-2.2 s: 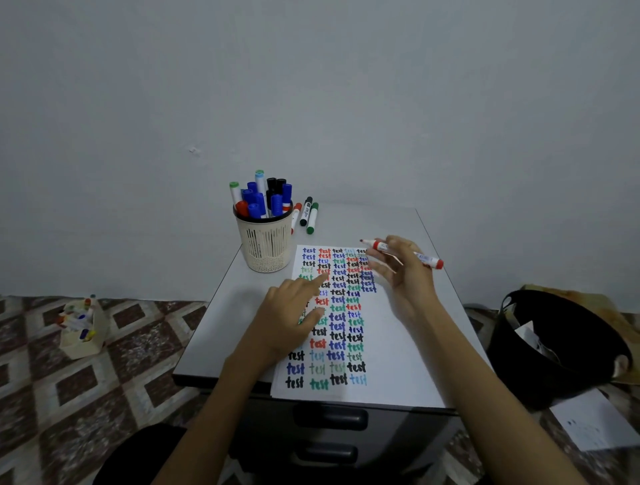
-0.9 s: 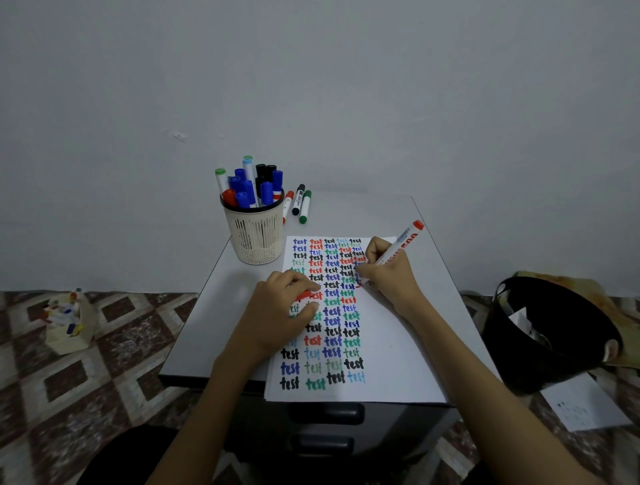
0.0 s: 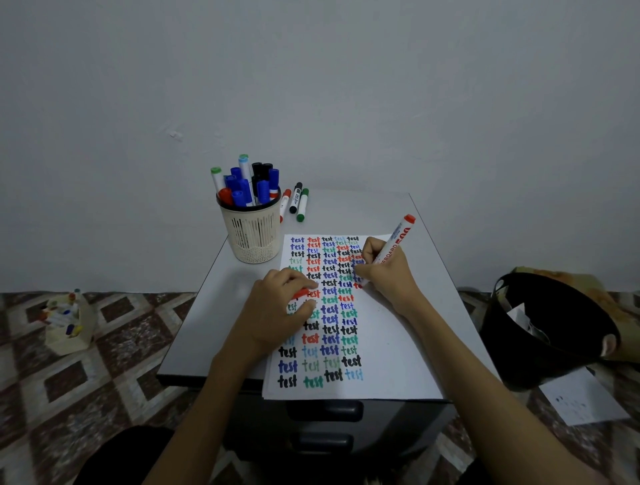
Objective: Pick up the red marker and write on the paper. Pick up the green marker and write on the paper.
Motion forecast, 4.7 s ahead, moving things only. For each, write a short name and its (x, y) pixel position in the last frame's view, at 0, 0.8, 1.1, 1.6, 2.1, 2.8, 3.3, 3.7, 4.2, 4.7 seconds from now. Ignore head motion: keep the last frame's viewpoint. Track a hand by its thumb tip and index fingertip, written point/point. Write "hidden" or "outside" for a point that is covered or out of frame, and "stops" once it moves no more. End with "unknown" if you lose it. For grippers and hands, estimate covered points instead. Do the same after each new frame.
red marker: (391, 246) (394, 244) (394, 244) (392, 249) (364, 265) (326, 276) (323, 271) (314, 208) (264, 154) (267, 186)
left hand: (314, 297)/(317, 282) (314, 298)/(317, 282) (313, 297)/(316, 282) (304, 287)/(302, 281) (304, 283)/(304, 270) (291, 283)/(293, 269) (290, 280)/(292, 262) (299, 282)/(290, 252) stops
right hand: (356, 270)/(373, 266) (365, 265)/(379, 262) (363, 268)/(377, 263) (361, 247)/(364, 243) (350, 266)/(356, 261) (333, 278)/(329, 271) (329, 271)/(328, 261) (322, 221)/(317, 212) (264, 174)/(266, 114) (287, 158)/(280, 150)

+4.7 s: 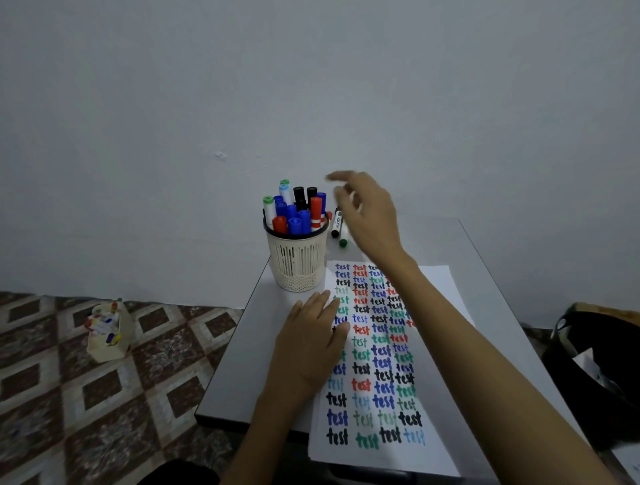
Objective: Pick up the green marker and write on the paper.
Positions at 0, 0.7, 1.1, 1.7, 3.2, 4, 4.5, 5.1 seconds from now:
green marker: (344, 236) (353, 234) (388, 258) (369, 299) (454, 296) stops
left hand: (345, 316)/(339, 287) (345, 318)/(338, 286) (355, 310)/(338, 278) (356, 318)/(366, 315) (352, 331)/(362, 319) stops
right hand: (339, 185)/(331, 176) (357, 239)/(361, 233) (409, 234)/(402, 243) (359, 298)/(362, 305) (414, 302)/(439, 305) (413, 309)/(432, 309) stops

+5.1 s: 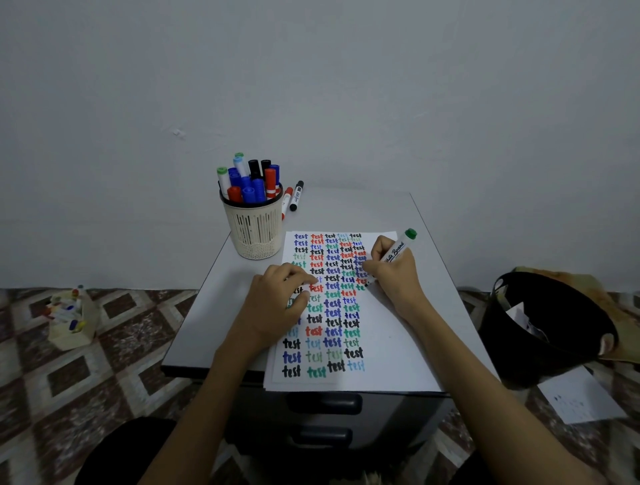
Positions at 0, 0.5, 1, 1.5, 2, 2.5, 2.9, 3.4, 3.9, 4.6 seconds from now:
green marker: (393, 254) (406, 253) (398, 254) (404, 253) (371, 254) (351, 266) (327, 278) (325, 282) (325, 277) (325, 204)
left hand: (306, 288)/(315, 281) (307, 289)/(315, 281) (307, 288)/(316, 280) (307, 289)/(315, 278) (297, 282)/(294, 266) (306, 287)/(302, 272) (299, 286)/(302, 269) (297, 282)/(308, 276) (304, 275)/(309, 266) (290, 287)/(282, 260)
right hand: (364, 267)/(379, 265) (373, 260)/(387, 261) (371, 266)/(385, 264) (369, 261)/(387, 261) (366, 254)/(357, 247) (353, 267)/(354, 258) (334, 283)/(331, 271) (327, 282)/(324, 277) (326, 275)/(325, 265) (319, 210)/(328, 164)

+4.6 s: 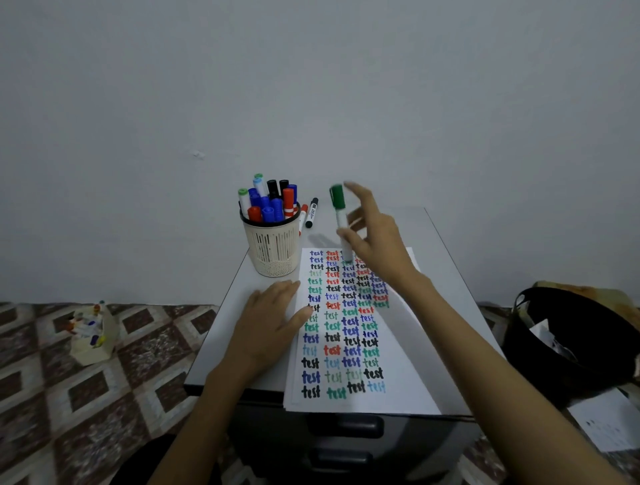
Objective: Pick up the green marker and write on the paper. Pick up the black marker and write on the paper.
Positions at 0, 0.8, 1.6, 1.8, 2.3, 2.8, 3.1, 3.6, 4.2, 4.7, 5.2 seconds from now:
green marker: (342, 222) (283, 196) (292, 194) stops
black marker: (312, 213) (312, 213) (312, 213) (312, 213) (316, 220) (325, 225) (339, 233) (319, 284) (323, 286) (359, 264) (415, 277)
left hand: (308, 305)/(299, 277) (304, 304)/(297, 282) (305, 306)/(298, 282) (303, 305)/(299, 282) (303, 304)/(298, 280) (304, 306)/(298, 282) (307, 298)/(300, 273) (302, 299)/(308, 288) (308, 303)/(316, 297) (311, 306)/(312, 292) (316, 320)/(322, 308)
right hand: (336, 228)/(344, 183) (285, 201)/(280, 174) (342, 194)/(344, 179) (319, 229)/(320, 208) (309, 229)/(321, 220) (332, 221)/(334, 221) (357, 223)/(355, 224) (327, 267)/(327, 280) (301, 285)/(308, 299) (331, 258)/(345, 265) (380, 286)/(403, 287)

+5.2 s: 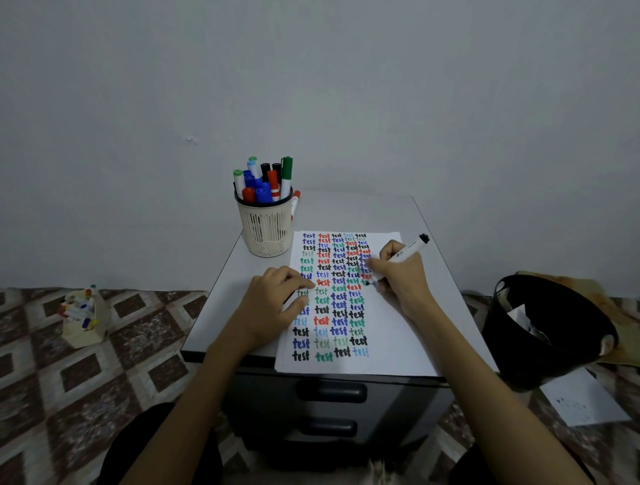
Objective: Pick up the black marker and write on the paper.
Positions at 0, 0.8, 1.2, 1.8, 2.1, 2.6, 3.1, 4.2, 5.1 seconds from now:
black marker: (400, 257) (395, 258) (398, 256) (401, 256) (401, 256) (403, 255) (418, 256) (329, 277) (304, 272)
left hand: (307, 295)/(313, 285) (305, 295)/(310, 286) (306, 295)/(311, 285) (306, 295)/(311, 285) (305, 295)/(311, 285) (305, 294)/(310, 285) (296, 294)/(299, 275) (294, 291)/(298, 275) (280, 276)/(284, 264)
right hand: (367, 265)/(388, 265) (367, 271)/(380, 268) (372, 272)/(384, 268) (373, 270)/(387, 268) (373, 272)/(387, 269) (378, 267)/(391, 267) (383, 246)/(405, 255) (337, 276)/(342, 269) (304, 271)/(304, 269)

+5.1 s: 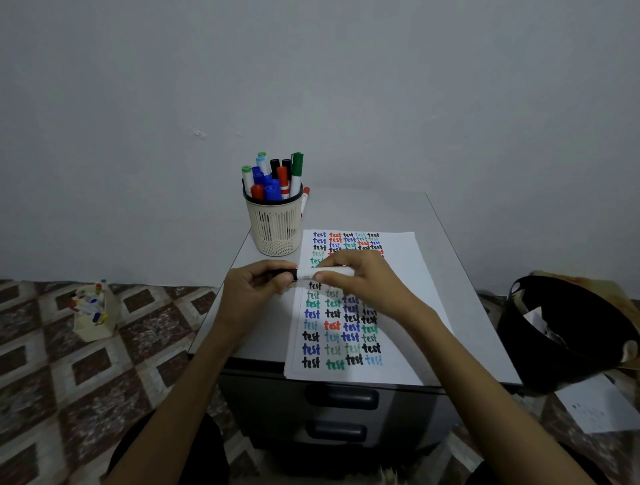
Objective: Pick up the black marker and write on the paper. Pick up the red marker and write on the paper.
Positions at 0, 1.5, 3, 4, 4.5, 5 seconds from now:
black marker: (314, 273) (292, 174) stops
red marker: (304, 200) (304, 200) (336, 248) (332, 267) (422, 262) (412, 265)
left hand: (290, 277)/(294, 264) (302, 279)/(295, 256) (312, 272)/(306, 249) (318, 288)/(318, 272) (320, 298)/(322, 281) (320, 298)/(321, 283)
right hand: (314, 272)/(314, 270) (311, 160)/(314, 129) (362, 215)/(359, 219) (325, 261)/(331, 262) (377, 269)/(404, 271) (376, 280)/(394, 277)

